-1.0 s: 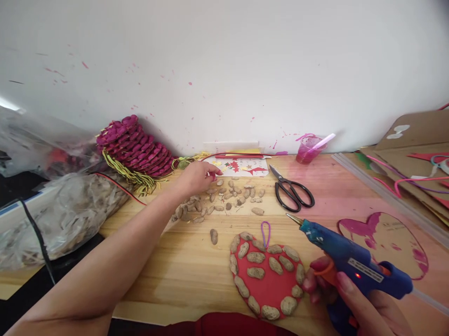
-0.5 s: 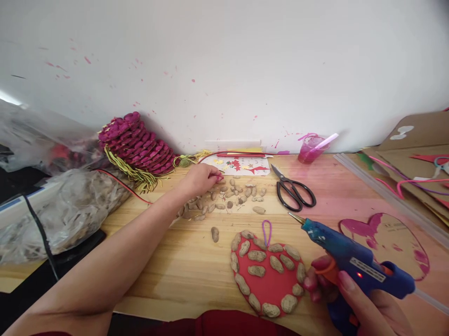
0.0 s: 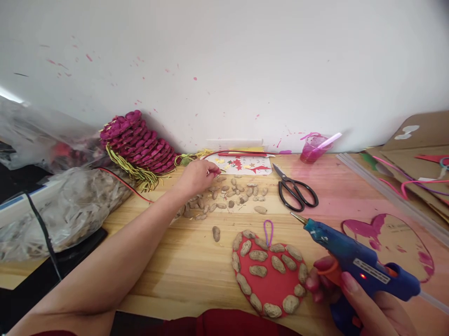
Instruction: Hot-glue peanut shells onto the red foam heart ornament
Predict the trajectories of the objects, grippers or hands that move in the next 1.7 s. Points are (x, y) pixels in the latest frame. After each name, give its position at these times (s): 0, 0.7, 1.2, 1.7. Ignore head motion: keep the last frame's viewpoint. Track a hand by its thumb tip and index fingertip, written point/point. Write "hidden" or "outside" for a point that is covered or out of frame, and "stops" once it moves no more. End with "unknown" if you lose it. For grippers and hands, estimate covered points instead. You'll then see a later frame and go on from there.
peanut shell: hidden (218, 176) (212, 248) (212, 249)
left hand: (213, 174)/(218, 175) (214, 178)/(215, 178) (206, 241)/(208, 244) (209, 204)/(213, 204)
right hand: (337, 284)/(323, 268) (333, 272)/(325, 270) (330, 272)/(322, 268) (332, 269)/(322, 267)

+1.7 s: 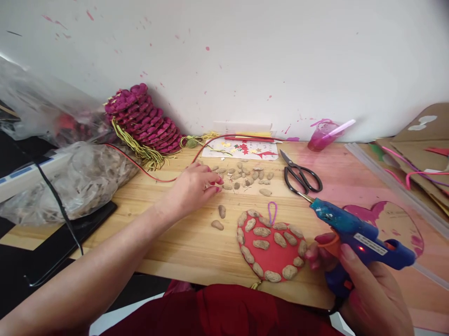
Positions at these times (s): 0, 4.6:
blue hot glue gun: (359, 239) (321, 216)
left hand: (216, 184)/(220, 184) (202, 192)/(201, 194)
right hand: (334, 242)/(323, 242) (300, 224)/(293, 226)

